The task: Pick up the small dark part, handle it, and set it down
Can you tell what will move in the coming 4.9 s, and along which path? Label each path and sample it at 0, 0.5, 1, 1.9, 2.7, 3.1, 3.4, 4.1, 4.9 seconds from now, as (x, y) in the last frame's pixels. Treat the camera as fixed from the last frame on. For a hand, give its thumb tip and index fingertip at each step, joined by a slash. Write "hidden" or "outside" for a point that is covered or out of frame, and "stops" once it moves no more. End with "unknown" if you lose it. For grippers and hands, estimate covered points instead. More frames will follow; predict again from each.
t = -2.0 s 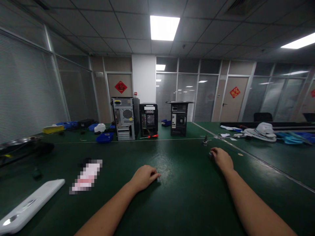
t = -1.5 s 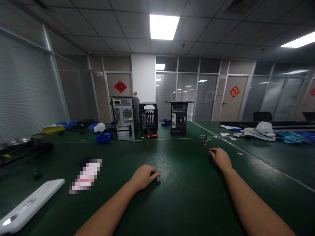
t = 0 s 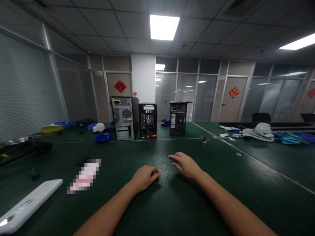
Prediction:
small dark cylindrical metal part: (174, 160) (162, 172) (169, 166) (167, 175) (209, 153) (215, 154) stops
left hand: (160, 175)/(158, 177) (161, 173)/(159, 177) (160, 174)/(159, 177) (163, 179)/(156, 183) (159, 174)/(153, 180) (152, 166)/(147, 175) stops
right hand: (173, 164)/(169, 157) (164, 177)/(158, 167) (167, 169)/(163, 161) (165, 182)/(160, 177) (207, 155)/(205, 154) (215, 156)/(214, 155) (213, 154)/(213, 156) (214, 153)/(213, 150) (213, 153)/(212, 151)

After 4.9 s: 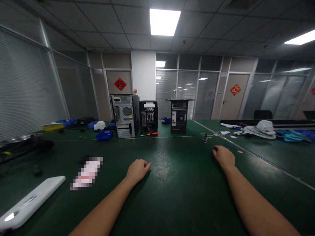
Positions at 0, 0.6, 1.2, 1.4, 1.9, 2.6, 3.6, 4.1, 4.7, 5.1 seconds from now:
small dark cylindrical metal part: (215, 151) (215, 151) (215, 151) (216, 151) (214, 153) (166, 167) (164, 169) (165, 165) (208, 151) (211, 151)
left hand: (151, 163)/(147, 172) (151, 163)/(147, 172) (151, 163)/(147, 172) (151, 163)/(147, 172) (151, 163)/(146, 173) (163, 168)/(161, 173) (163, 172)/(160, 178) (163, 169)/(159, 177) (154, 166)/(154, 169) (153, 166)/(153, 169)
right hand: (214, 150)/(213, 148) (213, 148)/(213, 148) (213, 150)/(213, 150) (214, 150)/(214, 150) (212, 153)/(213, 149) (166, 171)/(160, 163) (164, 178)/(159, 169) (163, 170)/(163, 168) (206, 149)/(206, 150) (209, 148)/(210, 150)

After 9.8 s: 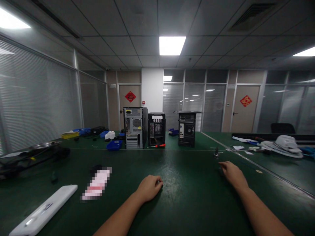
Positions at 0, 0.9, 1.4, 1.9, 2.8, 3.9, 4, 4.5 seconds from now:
small dark cylindrical metal part: (222, 168) (222, 168) (222, 167) (222, 169) (220, 170) (177, 177) (175, 180) (176, 186)
left hand: (163, 183)/(163, 185) (163, 183)/(163, 185) (163, 184)/(163, 186) (163, 184)/(163, 186) (163, 184)/(163, 186) (171, 186)/(168, 188) (172, 190)/(168, 190) (175, 196)/(169, 194)
right hand: (222, 167)/(219, 164) (222, 166)/(220, 165) (222, 167)/(220, 165) (221, 167)/(220, 166) (219, 170)/(218, 167) (176, 182)/(170, 175) (174, 182)/(169, 177) (173, 194)/(171, 187)

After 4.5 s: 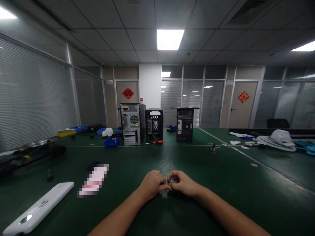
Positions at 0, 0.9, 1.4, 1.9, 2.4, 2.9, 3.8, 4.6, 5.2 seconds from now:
small dark cylindrical metal part: (172, 180) (194, 189) (194, 189) (192, 186) (182, 181) (176, 182) hidden (227, 164) (230, 162)
tiny dark piece: hidden hidden (177, 189) (176, 189) (175, 179) hidden hidden hidden hidden
left hand: (171, 190)/(165, 188) (167, 183)/(162, 187) (168, 184)/(166, 184) (177, 191)/(177, 190) (174, 183)/(176, 181) (173, 180)/(173, 179) (161, 174)/(160, 173) stops
right hand: (169, 188)/(168, 182) (199, 164)/(194, 163) (200, 186)/(192, 177) (195, 192)/(189, 184) (182, 191)/(179, 182) (176, 192)/(173, 177) (227, 170)/(225, 169) (231, 166)/(225, 162) (230, 162)/(227, 159)

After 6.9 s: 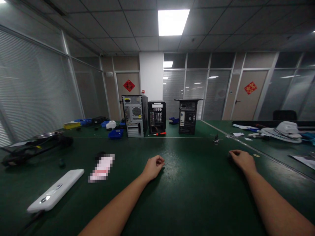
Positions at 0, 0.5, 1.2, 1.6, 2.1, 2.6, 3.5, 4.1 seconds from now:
small dark cylindrical metal part: (233, 155) (232, 155) (227, 154) (227, 153) (189, 161) (175, 168) (175, 170) (185, 160)
left hand: (164, 164)/(164, 163) (165, 165)/(165, 163) (166, 166)/(166, 164) (166, 166)/(167, 165) (171, 166)/(172, 166) (172, 166)/(171, 169) (173, 171)/(173, 172) (170, 166)/(171, 168)
right hand: (230, 153)/(232, 154) (230, 153)/(231, 154) (225, 155)/(226, 152) (224, 155)/(227, 151) (187, 164)/(183, 158) (174, 171)/(170, 163) (175, 175)/(172, 169) (184, 159)/(184, 160)

